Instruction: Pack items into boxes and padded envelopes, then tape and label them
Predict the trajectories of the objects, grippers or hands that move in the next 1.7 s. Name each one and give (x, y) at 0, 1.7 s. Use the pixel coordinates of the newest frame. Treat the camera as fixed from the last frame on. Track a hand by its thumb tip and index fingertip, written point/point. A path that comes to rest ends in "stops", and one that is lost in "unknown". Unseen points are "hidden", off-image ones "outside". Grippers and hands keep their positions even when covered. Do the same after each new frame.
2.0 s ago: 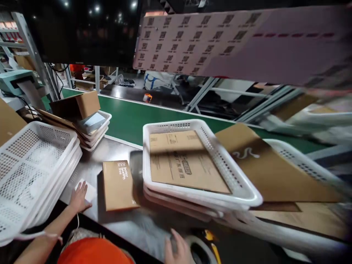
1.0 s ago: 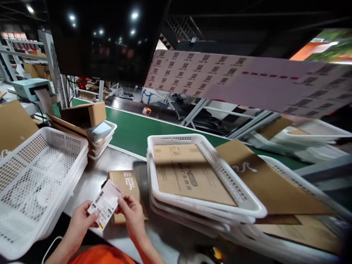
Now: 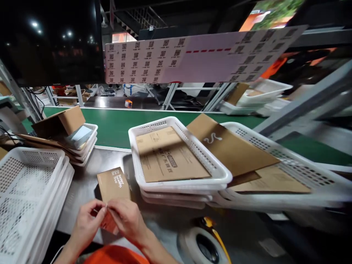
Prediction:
white shipping label: (109, 220) (117, 208)
left hand: (106, 206)/(107, 210) (76, 243)/(75, 250)
right hand: (110, 207)/(105, 208) (117, 186)/(121, 183)

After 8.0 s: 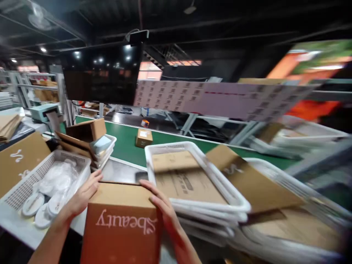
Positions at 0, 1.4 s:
left hand: (97, 183)/(103, 177) (108, 216)/(113, 210)
right hand: (150, 196)/(140, 185) (171, 257)/(161, 235)

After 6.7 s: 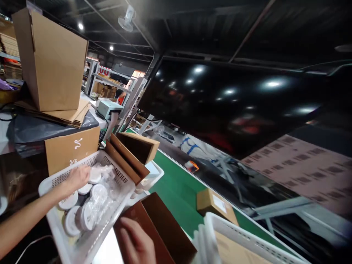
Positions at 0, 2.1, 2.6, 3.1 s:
clear bubble wrap bag: (107, 185) (75, 185) outside hidden
stack of round white jars: hidden (127, 237) outside outside
left hand: (87, 173)/(88, 177) (71, 210)/(65, 209) outside unknown
right hand: (127, 230)/(122, 222) (126, 250)/(126, 195) outside outside

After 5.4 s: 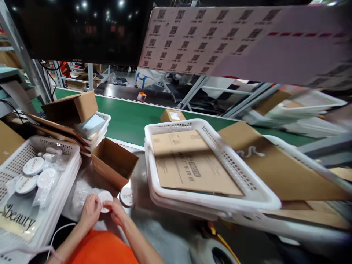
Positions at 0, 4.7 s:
clear bubble wrap bag: (87, 199) (113, 216)
stack of round white jars: (127, 197) (134, 202)
round white jar: (105, 200) (107, 212)
left hand: (98, 201)/(99, 205) (103, 208)/(105, 212)

